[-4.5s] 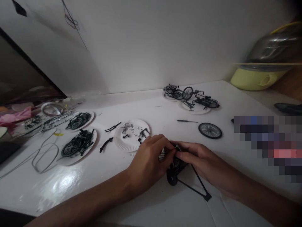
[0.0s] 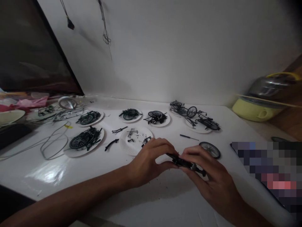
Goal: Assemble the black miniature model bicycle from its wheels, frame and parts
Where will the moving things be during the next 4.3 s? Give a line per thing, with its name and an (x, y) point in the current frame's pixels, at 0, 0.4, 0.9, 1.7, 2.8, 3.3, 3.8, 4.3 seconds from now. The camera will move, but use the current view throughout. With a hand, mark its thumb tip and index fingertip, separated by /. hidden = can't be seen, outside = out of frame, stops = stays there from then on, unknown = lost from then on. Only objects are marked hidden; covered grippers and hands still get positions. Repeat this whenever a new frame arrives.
black miniature bicycle frame with rear wheel: (183, 163) (182, 161) (174, 147) (187, 150) (185, 151) (185, 152) (185, 152) (185, 148)
left hand: (180, 168)/(179, 157) (176, 162)/(178, 155) (167, 148)/(170, 146) (166, 152)/(168, 144) (138, 137)/(140, 138) (148, 136)/(149, 139) (148, 136)/(151, 138) (158, 139)/(159, 139)
right hand: (183, 166)/(179, 161) (183, 163)/(177, 156) (202, 143)/(192, 139) (186, 150)/(185, 150) (182, 152)/(181, 149) (182, 152)/(181, 145) (182, 152)/(182, 145) (186, 147)/(182, 144)

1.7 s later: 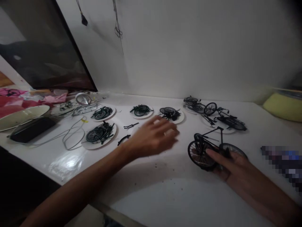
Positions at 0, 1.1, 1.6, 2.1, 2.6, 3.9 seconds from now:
black miniature bicycle frame with rear wheel: (207, 151) (204, 153) (203, 153) (203, 154) (203, 149) (199, 158)
left hand: (183, 153)/(185, 144) (150, 135)/(152, 136) (160, 134)/(161, 136) (160, 134)/(164, 135) (173, 138)/(174, 138) (197, 167)/(200, 169)
right hand: (205, 151)/(203, 151) (200, 153)/(198, 150) (200, 154)/(197, 146) (200, 154)/(199, 145) (205, 148)/(199, 145) (202, 153)/(193, 150)

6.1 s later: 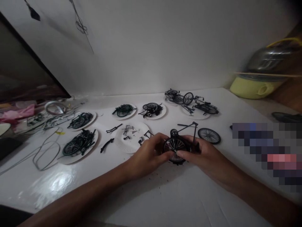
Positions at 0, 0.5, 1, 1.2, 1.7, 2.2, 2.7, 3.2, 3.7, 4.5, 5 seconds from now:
black miniature bicycle frame with rear wheel: (179, 146) (181, 146) (182, 146) (182, 146) (184, 142) (186, 137) (186, 139) (185, 139) (183, 143) stops
left hand: (175, 154)/(173, 145) (173, 157)/(173, 144) (136, 130)/(138, 130) (138, 129)/(137, 131) (139, 124)/(141, 125) (169, 151)/(175, 152) (169, 153)/(176, 153) (172, 155)/(172, 157) (171, 148)/(169, 147) (173, 152)/(171, 154) (174, 152)/(171, 154)
right hand: (178, 149)/(175, 138) (175, 151)/(175, 140) (176, 150)/(178, 139) (176, 149)/(179, 138) (178, 144)/(179, 135) (184, 138)/(180, 132) (184, 138)/(182, 131) (182, 139)/(179, 133) (180, 143)/(178, 134) (177, 144)/(177, 135) (177, 146)/(176, 137)

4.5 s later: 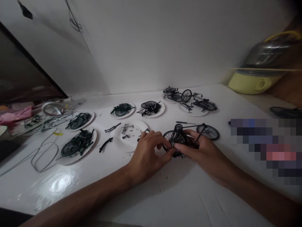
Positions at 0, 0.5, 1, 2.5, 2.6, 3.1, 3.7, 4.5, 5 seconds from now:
black miniature bicycle frame with rear wheel: (180, 140) (180, 140) (183, 140) (178, 149) (178, 151) (176, 143) (190, 154) (183, 151) (176, 141)
left hand: (172, 149)/(170, 151) (173, 149)/(170, 151) (148, 125)/(149, 128) (165, 146)/(171, 140) (166, 148)/(173, 141) (164, 143)/(169, 138) (165, 152)/(170, 153) (171, 155)/(179, 142) (173, 154)/(172, 143)
right hand: (175, 141)/(176, 132) (175, 143)/(174, 134) (183, 133)/(181, 132) (173, 152)/(173, 142) (173, 152)/(173, 143) (175, 147)/(176, 141) (204, 153)/(186, 143) (181, 152)/(186, 134) (175, 148)/(172, 141)

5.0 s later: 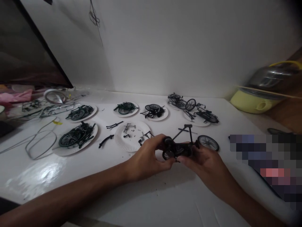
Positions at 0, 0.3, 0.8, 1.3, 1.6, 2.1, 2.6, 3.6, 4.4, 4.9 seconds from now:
black miniature bicycle frame with rear wheel: (179, 148) (178, 146) (179, 145) (184, 142) (183, 142) (183, 143) (184, 143) (192, 139) stops
left hand: (175, 161)/(176, 149) (175, 158)/(173, 145) (174, 150)/(170, 137) (128, 123)/(131, 124) (131, 127)/(133, 130) (133, 127)/(134, 131) (133, 128)/(135, 131) (135, 130)/(136, 133) (137, 130)/(138, 133) (146, 132)/(150, 134)
right hand: (178, 155)/(175, 147) (177, 154)/(173, 147) (180, 150)/(174, 143) (182, 149)/(180, 145) (181, 147)/(180, 145) (179, 148)/(180, 140) (180, 148)/(181, 139) (190, 141)/(193, 143) unknown

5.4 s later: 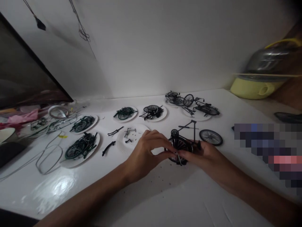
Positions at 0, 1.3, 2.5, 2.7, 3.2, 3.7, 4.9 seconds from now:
left hand: (178, 155)/(177, 152) (175, 155)/(181, 152) (175, 154)/(177, 153) (175, 154)/(177, 152) (174, 155)/(178, 152) (175, 156)/(177, 153) (173, 151)/(175, 152)
right hand: (178, 149)/(176, 146) (178, 152)/(173, 144) (180, 151)/(173, 144) (179, 151)/(172, 143) (179, 152)/(172, 145) (180, 152)/(172, 144) (179, 151)/(176, 139)

